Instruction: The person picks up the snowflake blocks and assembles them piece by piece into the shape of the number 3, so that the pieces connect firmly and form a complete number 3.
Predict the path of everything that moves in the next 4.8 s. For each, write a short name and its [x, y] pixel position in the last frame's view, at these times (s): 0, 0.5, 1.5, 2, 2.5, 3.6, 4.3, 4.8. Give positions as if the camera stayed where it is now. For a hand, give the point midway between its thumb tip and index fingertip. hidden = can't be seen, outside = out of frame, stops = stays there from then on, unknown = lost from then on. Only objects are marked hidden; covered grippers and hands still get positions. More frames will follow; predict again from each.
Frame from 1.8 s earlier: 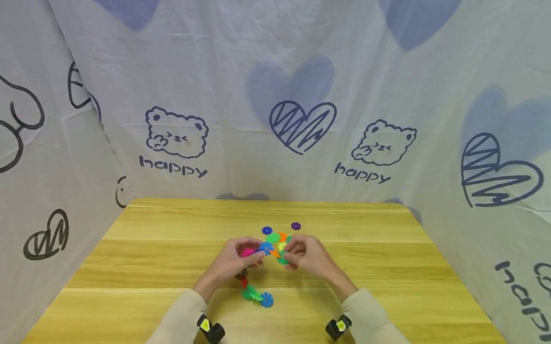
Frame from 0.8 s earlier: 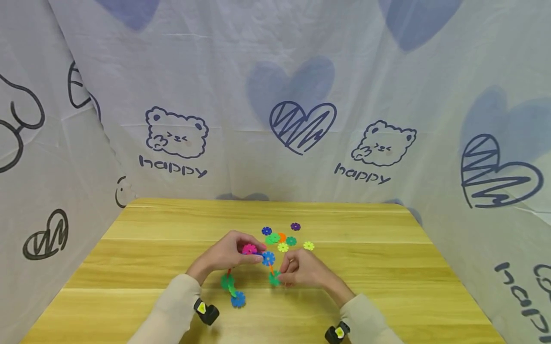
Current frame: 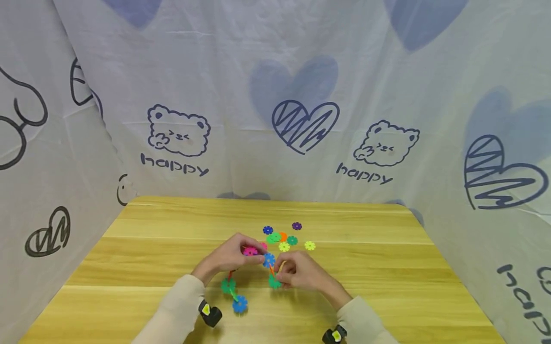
yellow snowflake block: [310, 246] [306, 246] [300, 246] [283, 246] [277, 253] [275, 256] [275, 258] [271, 254]
right hand: [274, 272] [288, 247] [295, 242] [279, 240] [276, 246] [276, 251] [274, 254] [281, 240]

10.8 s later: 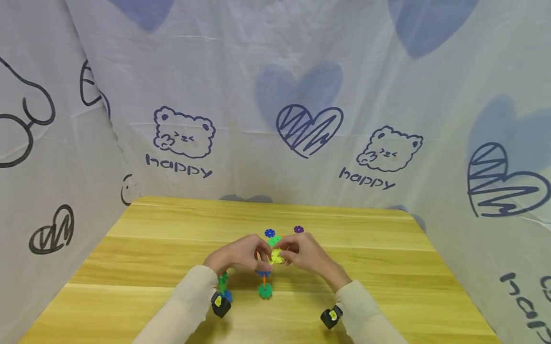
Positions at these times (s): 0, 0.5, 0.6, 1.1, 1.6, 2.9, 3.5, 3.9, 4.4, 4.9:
multicolored snowflake block chain: [257, 258] [262, 271] [260, 271] [256, 267] stops
yellow snowflake block: [276, 256] [274, 253] [271, 250] [268, 247] [271, 249] [270, 252] [271, 252] [271, 253] [269, 250] [268, 249]
green snowflake block: hidden hidden hidden [294, 245] [293, 244] [290, 243] [281, 245] stops
left hand: [271, 261] [271, 255] [270, 253] [267, 250] [269, 252] [268, 250] stops
right hand: [274, 248] [279, 240] [284, 234] [296, 232] [289, 238] [287, 238] [280, 240] [279, 240] [280, 242] [279, 246]

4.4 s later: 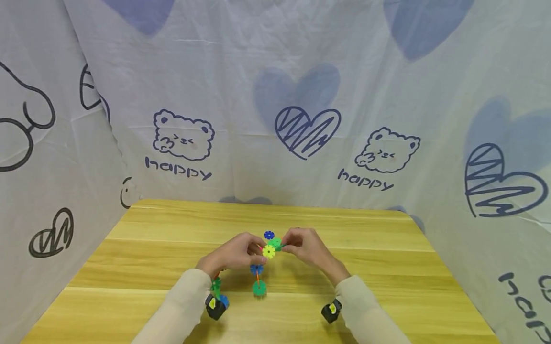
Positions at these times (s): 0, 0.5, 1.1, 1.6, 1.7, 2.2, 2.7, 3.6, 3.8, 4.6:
multicolored snowflake block chain: [257, 270] [256, 268] [256, 267] [257, 267] [257, 267] [257, 271] [258, 269] [225, 265] [223, 264] [218, 261]
yellow snowflake block: [269, 251] [268, 250] [268, 249] [268, 248] [268, 249] [267, 252] [266, 250] [247, 242] [246, 241] [243, 246]
green snowflake block: [278, 247] [278, 248] [277, 249] [276, 247] [276, 248] [273, 250] [273, 247] [255, 240] [253, 239] [250, 236]
left hand: [267, 249] [266, 248] [268, 249] [268, 246] [267, 247] [267, 253] [267, 246] [255, 238] [254, 236] [251, 234]
right hand: [279, 244] [278, 248] [279, 247] [279, 246] [278, 246] [279, 248] [274, 245] [262, 247] stops

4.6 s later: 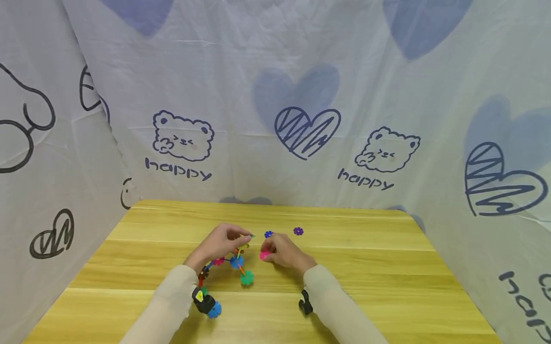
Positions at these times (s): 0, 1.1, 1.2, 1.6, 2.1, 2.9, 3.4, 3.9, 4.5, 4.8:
multicolored snowflake block chain: [219, 262] [222, 265] [222, 265] [222, 267] [220, 269] [208, 269] [192, 268] [179, 266] stops
yellow snowflake block: [238, 254] [244, 257] [244, 257] [243, 259] [242, 261] [231, 263] [215, 262] [203, 257] stops
yellow snowflake block: [244, 247] [247, 246] [247, 246] [247, 249] [246, 248] [235, 251] [218, 255] [205, 253] stops
green snowflake block: [251, 236] [254, 241] [255, 241] [256, 244] [256, 246] hidden hidden hidden hidden hidden
pink snowflake block: [265, 255] [265, 236] [265, 237] [265, 240] [264, 244] [252, 246] [236, 240] [223, 237] stops
left hand: [251, 235] [253, 238] [253, 239] [254, 241] [254, 243] [247, 245] [233, 241] [222, 237] stops
right hand: [261, 251] [263, 230] [263, 230] [262, 232] [261, 236] [250, 239] [246, 239] [238, 242] [239, 248] [235, 246]

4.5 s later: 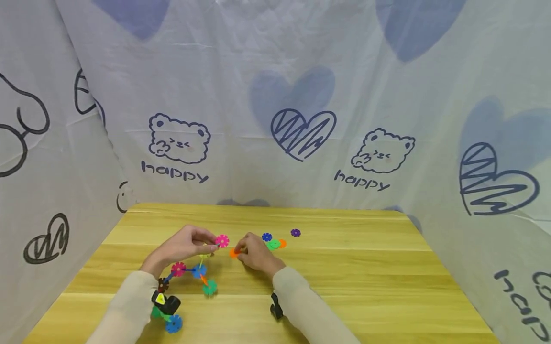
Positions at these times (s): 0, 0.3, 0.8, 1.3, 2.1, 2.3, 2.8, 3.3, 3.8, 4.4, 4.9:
multicolored snowflake block chain: [178, 269] [179, 270] [181, 270] [188, 272] [205, 276] [208, 276] [213, 278] [215, 280] [224, 278] [226, 286] [225, 288]
yellow snowflake block: [201, 262] [202, 262] [203, 262] [211, 263] [227, 262] [230, 261] [234, 264] [236, 266] [243, 262] [243, 268] [241, 268]
yellow snowflake block: [204, 256] [205, 257] [206, 256] [213, 257] [228, 255] [230, 255] [235, 256] [237, 260] [242, 255] [242, 258] [238, 259]
pink snowflake block: [222, 241] [223, 241] [225, 242] [230, 241] [241, 237] [243, 237] [248, 239] [250, 243] [254, 237] [252, 241] [247, 241]
orange snowflake block: [234, 253] [235, 253] [243, 254] [250, 240] [251, 237] [254, 237] [258, 239] [260, 242] [263, 234] [261, 238] [257, 238]
left hand: [220, 241] [220, 241] [224, 237] [229, 237] [240, 235] [243, 234] [247, 236] stops
right hand: [236, 250] [232, 248] [239, 252] [248, 236] [251, 235] [251, 235] [256, 237] [258, 239] [260, 234] [259, 235] [266, 237]

